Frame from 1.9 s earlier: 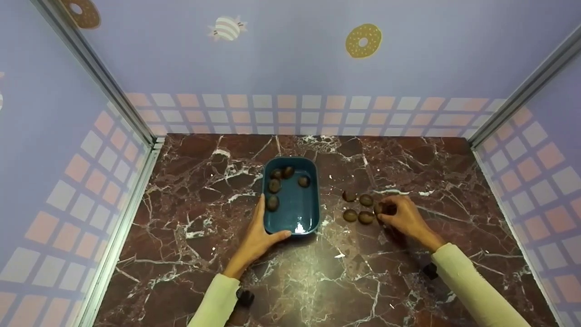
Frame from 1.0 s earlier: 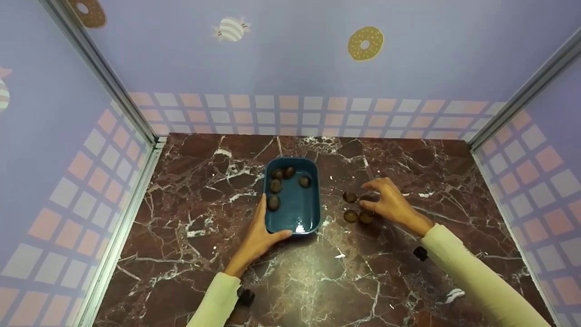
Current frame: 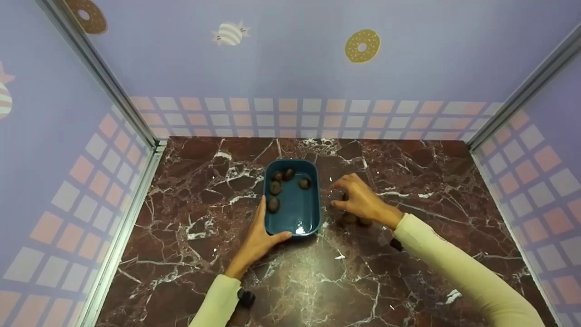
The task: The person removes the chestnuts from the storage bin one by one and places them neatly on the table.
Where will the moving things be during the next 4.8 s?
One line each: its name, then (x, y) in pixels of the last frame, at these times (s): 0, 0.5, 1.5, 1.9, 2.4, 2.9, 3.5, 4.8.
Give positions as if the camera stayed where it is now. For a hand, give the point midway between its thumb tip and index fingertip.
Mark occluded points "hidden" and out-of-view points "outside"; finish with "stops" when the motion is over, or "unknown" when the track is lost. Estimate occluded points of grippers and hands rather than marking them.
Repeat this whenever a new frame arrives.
brown chestnut: (273, 204) (273, 204) (273, 204) (273, 204) (274, 204) (283, 207) (301, 213) (372, 215)
right hand: (328, 192) (311, 195) (279, 201) (274, 200) (269, 201) (278, 203) (295, 210) (365, 212)

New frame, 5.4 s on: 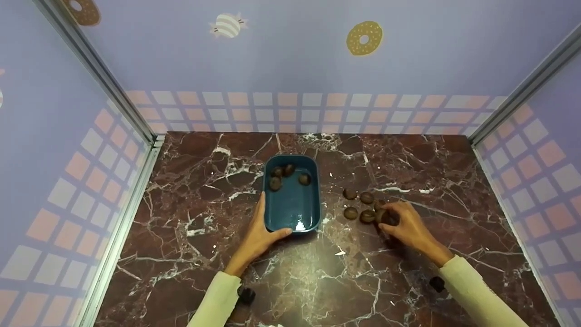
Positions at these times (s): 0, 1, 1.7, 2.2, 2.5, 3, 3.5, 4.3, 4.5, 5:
brown chestnut: (304, 179) (304, 179) (304, 179) (304, 179) (304, 179) (304, 179) (304, 180) (304, 187) (304, 189) (303, 193)
right hand: (378, 212) (372, 197) (345, 184) (325, 185) (313, 185) (299, 182) (298, 180) (304, 183) (303, 185) (302, 191)

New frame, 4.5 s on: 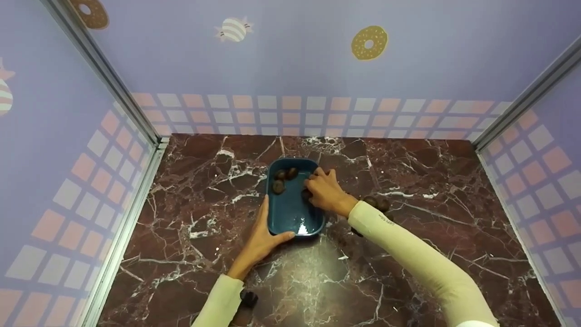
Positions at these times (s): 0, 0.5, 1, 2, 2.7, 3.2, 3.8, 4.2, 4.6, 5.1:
brown chestnut: (307, 193) (307, 197) (320, 194) (356, 215) (354, 234) stops
right hand: (306, 189) (305, 194) (317, 191) (354, 212) (352, 230) (348, 228) (334, 200) (320, 192) (305, 187) (287, 184)

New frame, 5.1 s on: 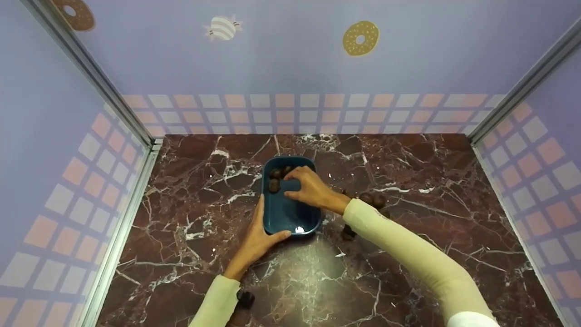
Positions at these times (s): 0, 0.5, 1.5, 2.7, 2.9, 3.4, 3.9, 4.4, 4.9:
brown chestnut: (273, 185) (274, 185) (274, 194) (303, 201) (310, 204) (330, 207) (350, 217) (364, 231) (366, 234)
right hand: (282, 183) (273, 183) (271, 192) (299, 200) (306, 202) (326, 205) (347, 216) (361, 228) (363, 232)

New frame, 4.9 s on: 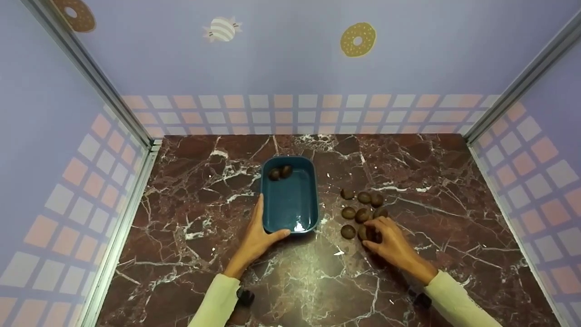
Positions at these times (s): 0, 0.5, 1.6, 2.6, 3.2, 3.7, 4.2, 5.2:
brown chestnut: (286, 171) (286, 171) (286, 171) (286, 171) (286, 171) (286, 172) (280, 182) (274, 196)
right hand: (361, 230) (361, 230) (336, 192) (297, 173) (286, 172) (282, 173) (280, 183) (271, 196)

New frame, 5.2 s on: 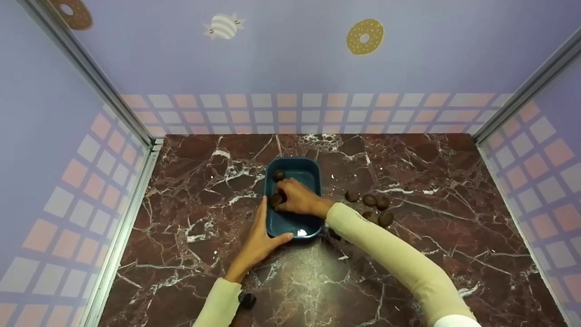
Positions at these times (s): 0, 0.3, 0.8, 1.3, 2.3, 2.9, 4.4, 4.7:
brown chestnut: (277, 199) (280, 195) (302, 191) (332, 195) (375, 216) (394, 230) (391, 235) (391, 235)
right hand: (274, 198) (275, 192) (297, 190) (328, 194) (370, 212) (387, 224) (386, 231) (386, 231)

